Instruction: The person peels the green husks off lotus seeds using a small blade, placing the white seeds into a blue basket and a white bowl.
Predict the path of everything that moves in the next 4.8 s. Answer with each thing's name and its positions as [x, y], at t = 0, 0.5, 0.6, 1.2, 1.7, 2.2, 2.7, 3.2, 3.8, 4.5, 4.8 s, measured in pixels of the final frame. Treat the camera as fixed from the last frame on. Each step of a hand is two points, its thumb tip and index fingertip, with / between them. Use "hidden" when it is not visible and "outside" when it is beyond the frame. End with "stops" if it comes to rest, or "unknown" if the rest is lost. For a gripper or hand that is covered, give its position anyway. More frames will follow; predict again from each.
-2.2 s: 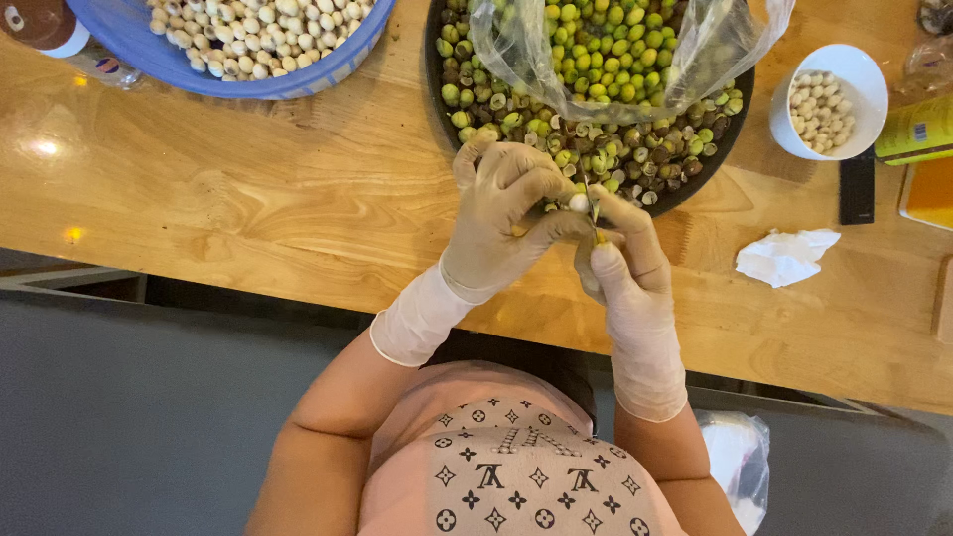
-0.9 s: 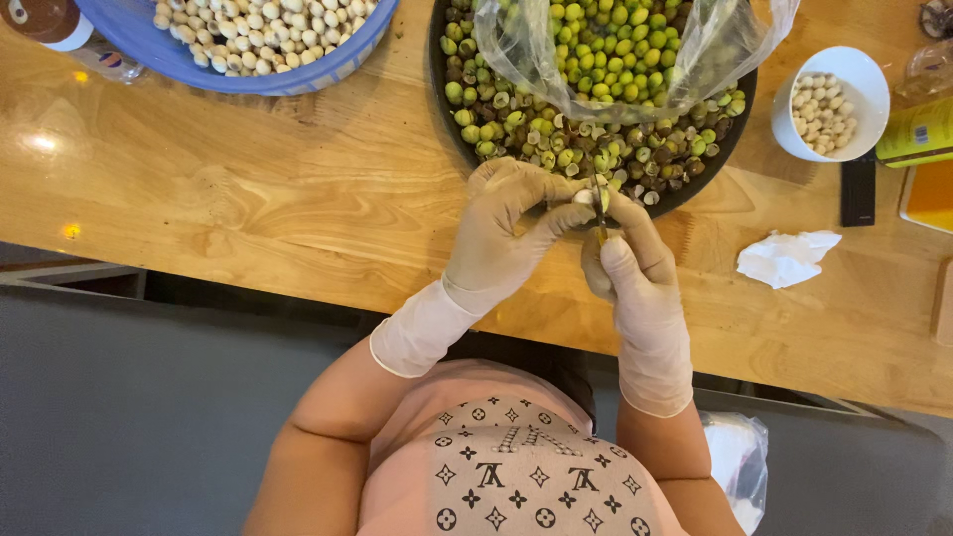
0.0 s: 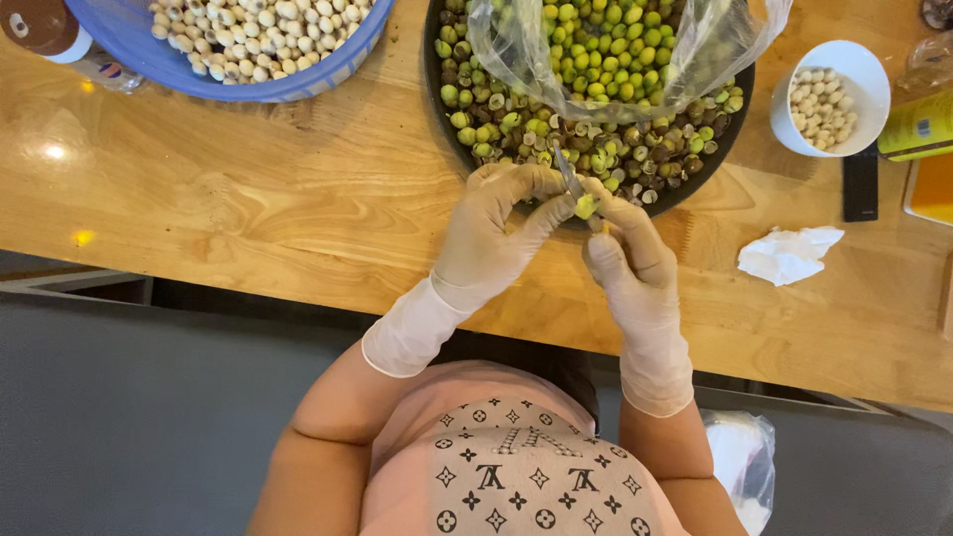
small knife with yellow handle: [576, 191] [607, 176] [609, 168] [682, 177] [675, 173] [677, 168] [610, 204] [566, 238] [581, 231] [591, 233] [594, 233]
lotus seed: [570, 198] [538, 140] [528, 142] hidden hidden hidden hidden hidden hidden hidden hidden
lotus seed: hidden hidden hidden hidden hidden hidden [580, 184] [551, 221] [569, 224] [581, 225] [583, 226]
left hand: [575, 206]/[575, 190] [531, 148]/[548, 136] [523, 149]/[539, 134] outside [603, 3]/outside [594, 0]/outside [574, 197]/[574, 116] [544, 234]/[535, 210] [570, 237]/[559, 214] [583, 240]/[579, 225] [592, 253]/[579, 225]
right hand: [598, 244]/[596, 200] [618, 197]/[605, 161] [624, 183]/[606, 153] [685, 196]/[692, 154] [680, 195]/[684, 153] [677, 192]/[676, 148] [624, 230]/[612, 169] [575, 275]/[574, 213] [596, 255]/[581, 221] [606, 271]/[596, 215] [606, 266]/[601, 219]

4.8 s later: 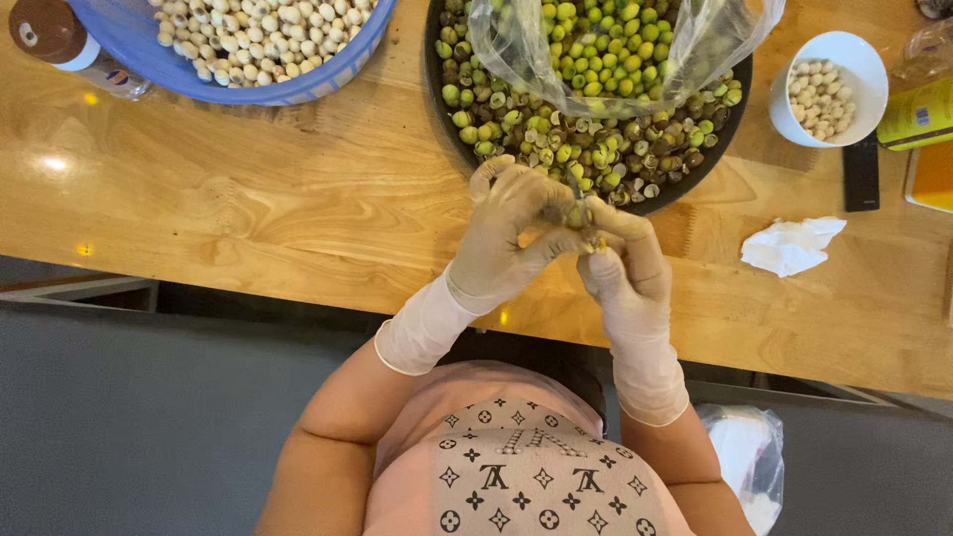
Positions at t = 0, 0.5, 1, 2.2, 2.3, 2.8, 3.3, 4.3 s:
small knife with yellow handle: [588, 223] [599, 221] [603, 219] [597, 212] [597, 214] [599, 209] stops
lotus seed: [576, 216] [583, 216] [587, 217] [582, 196] [582, 196] [585, 196] [576, 192] [585, 187]
left hand: [586, 242]/[572, 214] [585, 224]/[586, 218] [581, 222]/[585, 217] [586, 213]/[578, 192] [584, 211]/[581, 191] [592, 222]/[573, 196] [578, 203]/[578, 185] [587, 202]/[573, 190]
right hand: [600, 255]/[595, 209] [616, 247]/[594, 219] [621, 243]/[597, 224] [606, 242]/[598, 182] [604, 241]/[599, 184] [611, 236]/[604, 191] [608, 229]/[592, 190] [608, 237]/[602, 183]

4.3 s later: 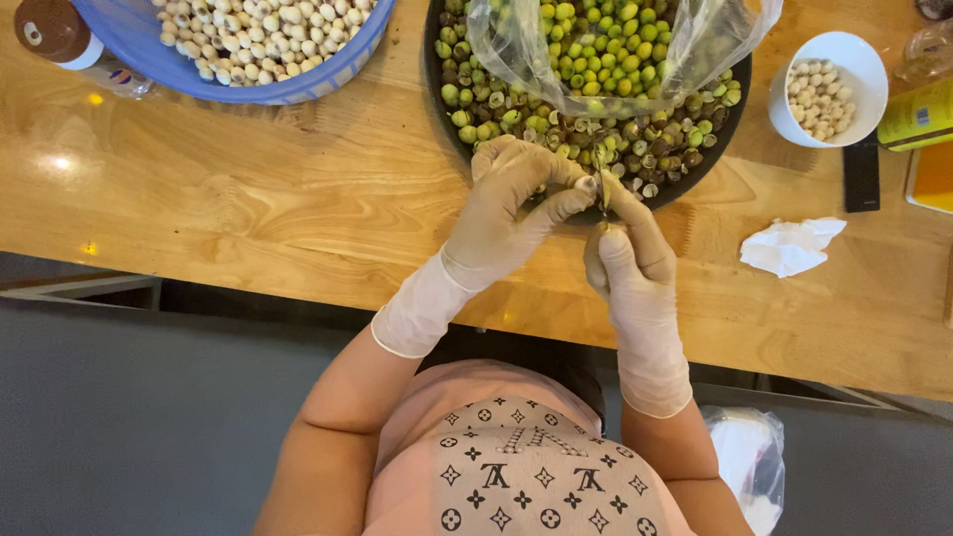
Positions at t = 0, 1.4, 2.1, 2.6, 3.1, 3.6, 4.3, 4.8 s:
small knife with yellow handle: [603, 203] [608, 183] [584, 197] [579, 194] [590, 197] [605, 191] [586, 216] [626, 178]
lotus seed: [587, 186] [582, 175] [571, 179] [571, 180] [583, 190] [593, 173] [449, 125] [340, 69]
left hand: [589, 201]/[574, 190] [579, 185]/[595, 159] [564, 194]/[574, 172] [567, 203]/[577, 184] [576, 199]/[587, 190] [577, 195]/[589, 173] [457, 135]/[455, 116] [345, 78]/[341, 55]
right hand: [609, 236]/[604, 183] [621, 201]/[603, 168] [593, 224]/[593, 171] [590, 232]/[591, 186] [601, 233]/[601, 190] [613, 217]/[616, 177] [581, 243]/[579, 190] [632, 206]/[634, 157]

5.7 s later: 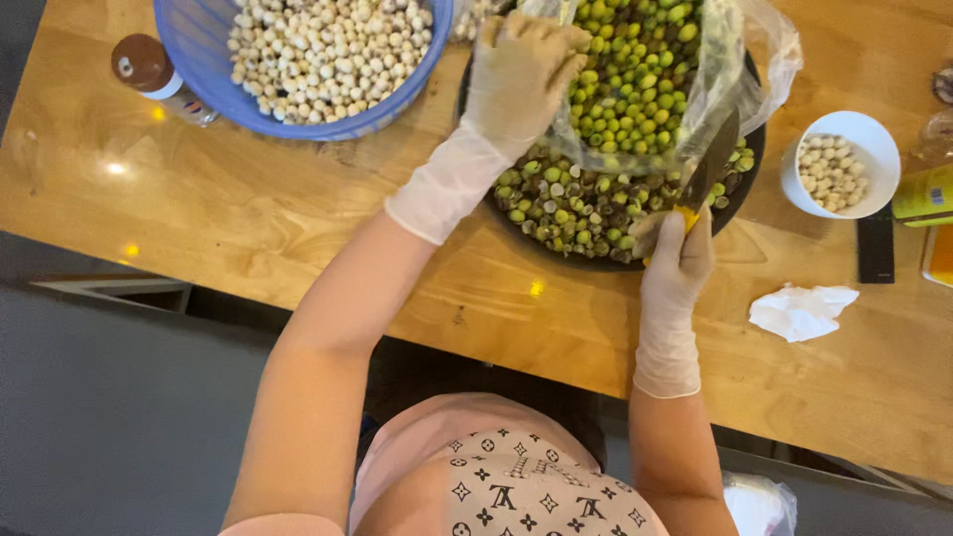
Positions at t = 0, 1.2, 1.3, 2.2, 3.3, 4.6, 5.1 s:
small knife with yellow handle: [695, 194] [680, 193] [676, 194] [682, 192] [568, 255] [553, 265] [567, 246]
lotus seed: hidden hidden hidden hidden [554, 227] [540, 258] [558, 251]
left hand: [584, 57]/[588, 34] [581, 72]/[572, 82] [572, 82]/[564, 92] [583, 88]/[586, 86] [546, 239]/[554, 187] [543, 270]/[542, 249] [561, 265]/[548, 242]
right hand: [676, 213]/[687, 178] [658, 215]/[669, 180] [656, 217]/[667, 182] [659, 216]/[670, 181] [577, 293]/[572, 226] [565, 296]/[561, 258] [581, 265]/[575, 260]

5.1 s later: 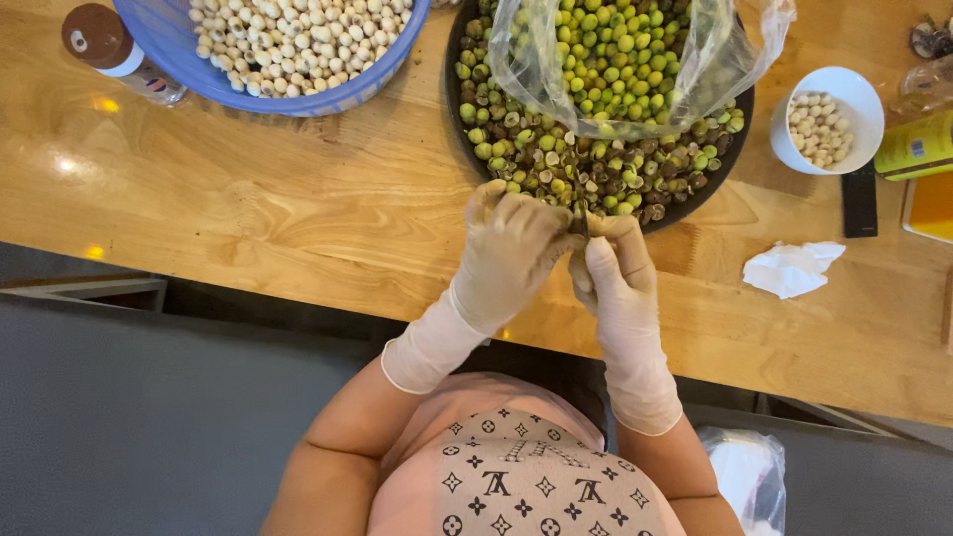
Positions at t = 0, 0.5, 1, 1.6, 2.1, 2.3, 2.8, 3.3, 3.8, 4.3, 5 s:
small knife with yellow handle: [581, 220] [580, 232] [593, 236] [584, 237] [587, 240] [594, 240] [590, 225] [617, 197] [649, 178] [655, 170] [588, 215]
left hand: [575, 241]/[562, 217] [572, 233]/[570, 227] [574, 241]/[582, 233] [580, 246]/[576, 232] [576, 238]/[579, 230] [571, 245]/[574, 261] [568, 222]/[576, 232] [533, 164]/[507, 150] [597, 71]/[599, 58] [577, 58]/[580, 42] [574, 206]/[569, 192]
right hand: [596, 239]/[589, 235] [596, 264]/[585, 215] [614, 255]/[589, 243] [594, 259]/[585, 220] [606, 265]/[590, 224] [624, 264]/[589, 241] [608, 255]/[586, 221] [627, 209]/[611, 177] [643, 195]/[629, 166] [647, 181]/[629, 154] [598, 236]/[589, 195]

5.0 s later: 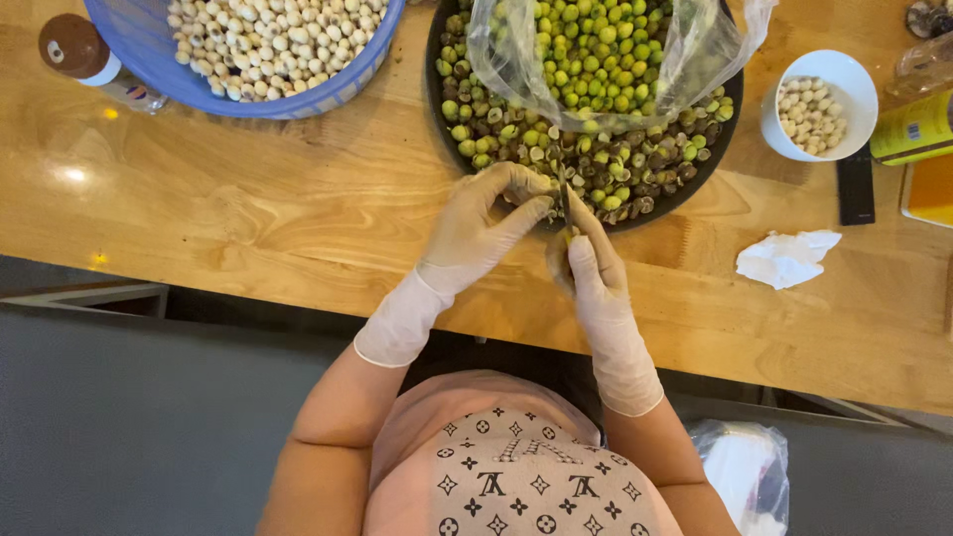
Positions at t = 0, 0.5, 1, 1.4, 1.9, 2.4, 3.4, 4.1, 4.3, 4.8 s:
small knife with yellow handle: [567, 216] [559, 236] [552, 250] [559, 255] [575, 231] [559, 235] [573, 258] [575, 244] [576, 238] [577, 234]
lotus seed: [546, 186] [535, 216] [533, 229] [543, 236] [559, 244] [552, 242] [558, 247] [558, 229] stops
left hand: [550, 208]/[545, 194] [536, 227]/[531, 212] [542, 246]/[529, 229] [552, 248]/[540, 228] [562, 243]/[549, 226] [556, 248]/[552, 239] [544, 247]/[557, 269] [554, 239]/[551, 225] [558, 241]/[556, 229] [564, 243]/[559, 224]
right hand: [576, 238]/[569, 195] [566, 269]/[563, 209] [559, 288]/[555, 223] [566, 280]/[558, 228] [590, 255]/[575, 247] [566, 272]/[568, 230] [588, 277]/[579, 255] [588, 270]/[570, 228] [588, 267]/[580, 230] [590, 258]/[577, 240]

